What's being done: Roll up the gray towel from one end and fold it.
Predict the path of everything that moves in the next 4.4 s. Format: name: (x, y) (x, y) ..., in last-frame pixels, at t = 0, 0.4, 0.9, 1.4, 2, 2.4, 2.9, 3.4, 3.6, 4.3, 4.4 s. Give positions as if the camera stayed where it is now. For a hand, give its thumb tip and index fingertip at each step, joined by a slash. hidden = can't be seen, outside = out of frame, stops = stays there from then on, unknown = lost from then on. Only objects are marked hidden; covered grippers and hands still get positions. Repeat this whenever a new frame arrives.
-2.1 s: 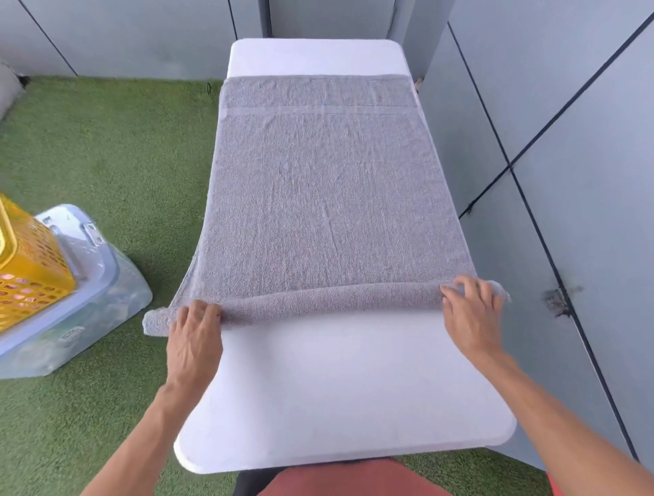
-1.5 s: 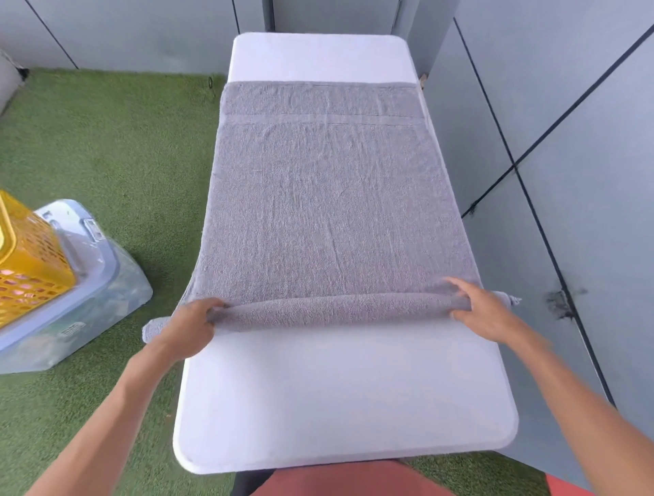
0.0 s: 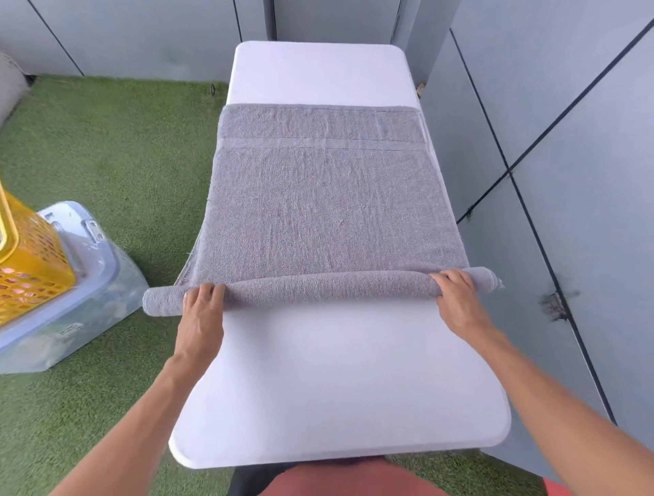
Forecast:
gray towel: (325, 215) (326, 230) (324, 224) (323, 228) (322, 232) (323, 236) (325, 245) (325, 242) (326, 237) (323, 254) (325, 253)
left hand: (203, 321)/(218, 295) (202, 322)/(210, 301) (205, 334)/(214, 302) (193, 308)/(205, 292) (200, 316)/(216, 295) (214, 312)/(213, 298) (209, 317)/(220, 298) (225, 325)/(220, 292) (216, 309)/(222, 279) (222, 321)/(222, 288) (217, 316)/(225, 282)
right hand: (446, 302)/(435, 282) (449, 304)/(433, 282) (433, 306)/(431, 279) (439, 287)/(430, 272) (437, 301)/(434, 284) (433, 300)/(427, 282) (433, 312)/(428, 298) (423, 313)/(428, 278) (431, 287)/(427, 265) (424, 305)/(428, 277) (427, 303)/(428, 275)

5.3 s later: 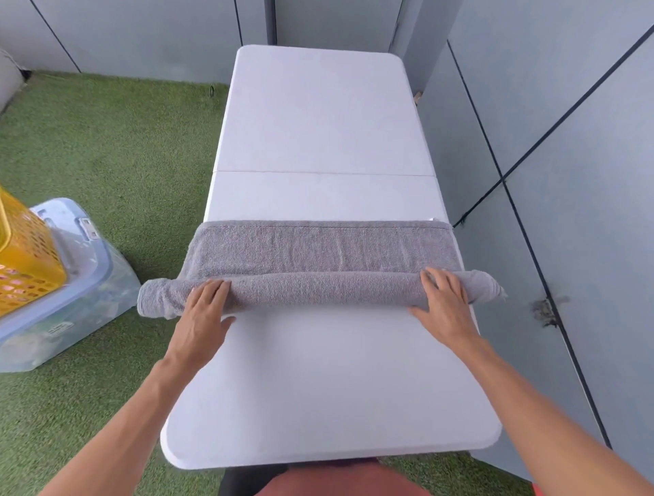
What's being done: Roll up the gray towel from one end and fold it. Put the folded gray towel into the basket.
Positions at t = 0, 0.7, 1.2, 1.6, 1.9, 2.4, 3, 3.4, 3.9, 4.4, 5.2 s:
gray towel: (323, 271) (326, 285) (325, 295) (324, 285) (324, 280) (324, 288) (324, 287) (329, 295) (254, 332) outside outside
left hand: (226, 319)/(224, 287) (231, 312)/(226, 293) (228, 320)/(232, 291) (228, 320)/(227, 283) (226, 300)/(230, 271) (218, 316)/(220, 282) (324, 313)/(304, 325) (314, 319)/(315, 333) (230, 371)/(230, 363) outside outside
right hand: (414, 308)/(425, 280) (426, 310)/(432, 286) (428, 316)/(427, 297) (418, 308)/(429, 282) (423, 293)/(423, 271) (438, 312)/(444, 280) (336, 315)/(350, 292) (304, 355)/(355, 300) (256, 389)/(287, 324) outside outside

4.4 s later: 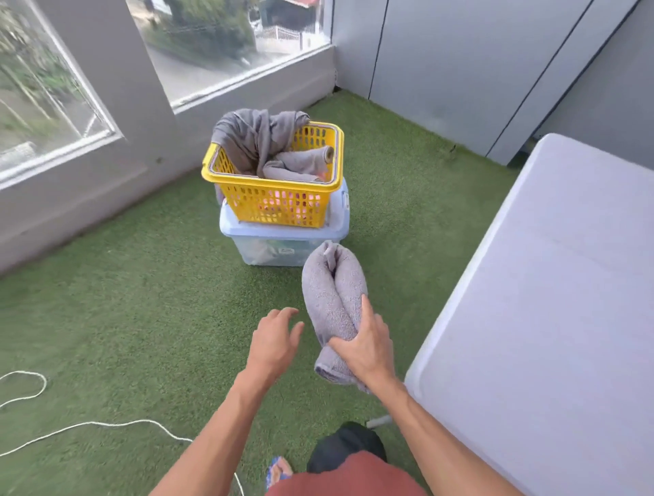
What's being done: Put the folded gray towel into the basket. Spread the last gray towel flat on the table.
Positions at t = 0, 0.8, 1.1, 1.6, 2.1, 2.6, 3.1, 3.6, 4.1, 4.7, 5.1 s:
gray towel: (336, 309) (262, 129) (263, 112) (279, 135) stops
gray towel: (255, 138) (255, 138) (255, 138) (255, 138) (255, 138) (257, 128) (255, 109) (237, 63) (188, 47) (99, 33) (93, 12)
left hand: (297, 318)/(290, 306) (243, 150)/(241, 147) (237, 139)/(238, 136) (229, 150)/(234, 141) (220, 145)/(224, 145) (237, 122)/(237, 125) (247, 79)/(245, 79) outside outside outside outside
right hand: (324, 334)/(361, 289) (263, 158)/(289, 139) (263, 142)/(290, 128) (271, 171)/(295, 151) (256, 151)/(258, 140) (239, 136)/(245, 130) (253, 89)/(256, 90) outside outside outside outside

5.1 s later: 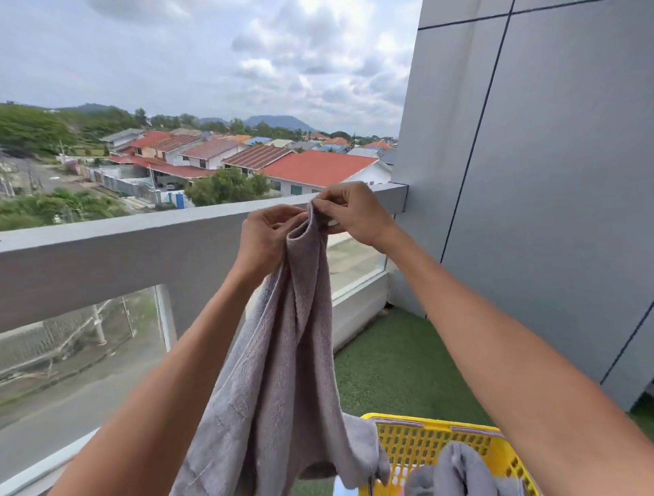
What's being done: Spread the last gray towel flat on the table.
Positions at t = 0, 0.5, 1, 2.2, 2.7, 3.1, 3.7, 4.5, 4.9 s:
gray towel: (286, 373) (566, 282) outside outside outside outside outside outside outside
left hand: (308, 219)/(309, 219) outside outside outside outside outside outside outside outside
right hand: (316, 204)/(315, 214) outside unknown

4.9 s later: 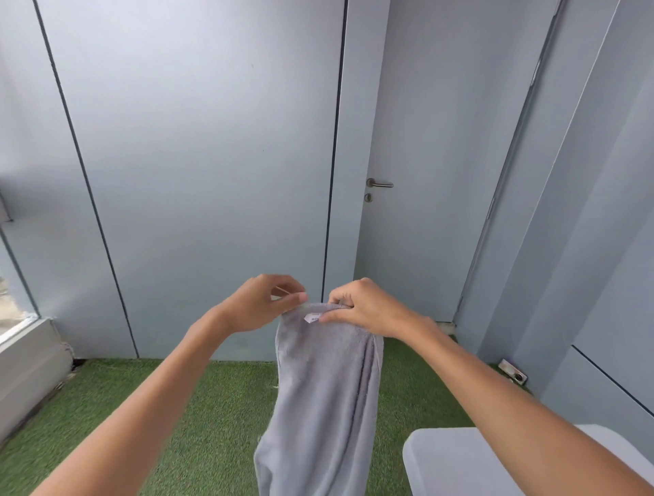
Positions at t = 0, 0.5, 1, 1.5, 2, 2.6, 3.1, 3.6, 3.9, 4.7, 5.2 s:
gray towel: (322, 404) (332, 408) (337, 403) (361, 413) (347, 411) (340, 426) (355, 466) (396, 451) (467, 402) (521, 438) outside
left hand: (305, 297)/(303, 304) (291, 290)/(296, 293) (338, 310)/(343, 286) (357, 329)/(363, 316) (295, 307)/(298, 304) (333, 343)/(329, 347) (352, 388)/(352, 386) (394, 376)/(396, 366) (407, 368)/(412, 372) (420, 465)/(425, 464) outside
right hand: (317, 318)/(341, 319) (353, 356)/(355, 366) (342, 294)/(343, 301) (346, 317)/(365, 318) (405, 350)/(408, 363) (385, 384)/(394, 389) (439, 371)/(435, 376) (494, 342)/(489, 342) (594, 340)/(592, 336) outside outside

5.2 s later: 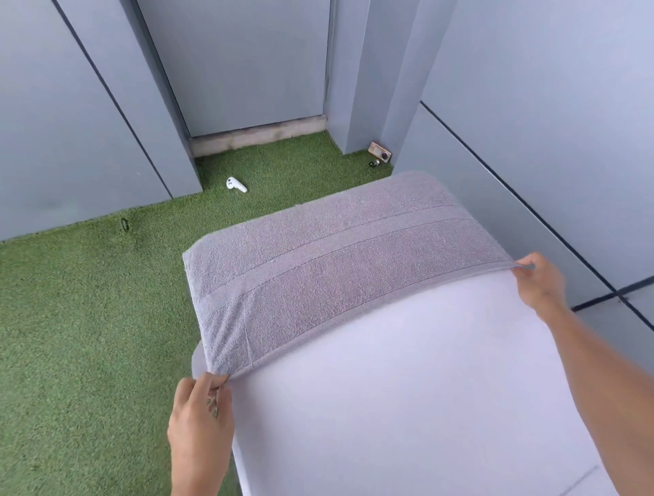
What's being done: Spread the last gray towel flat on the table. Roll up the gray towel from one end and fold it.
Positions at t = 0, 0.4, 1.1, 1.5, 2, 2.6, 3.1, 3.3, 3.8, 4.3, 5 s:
gray towel: (342, 264) (393, 341) outside outside outside outside outside outside outside outside outside
left hand: (227, 400)/(231, 395) outside outside unknown
right hand: (520, 272)/(522, 272) (619, 377)/(618, 379) outside outside outside outside outside outside outside outside outside

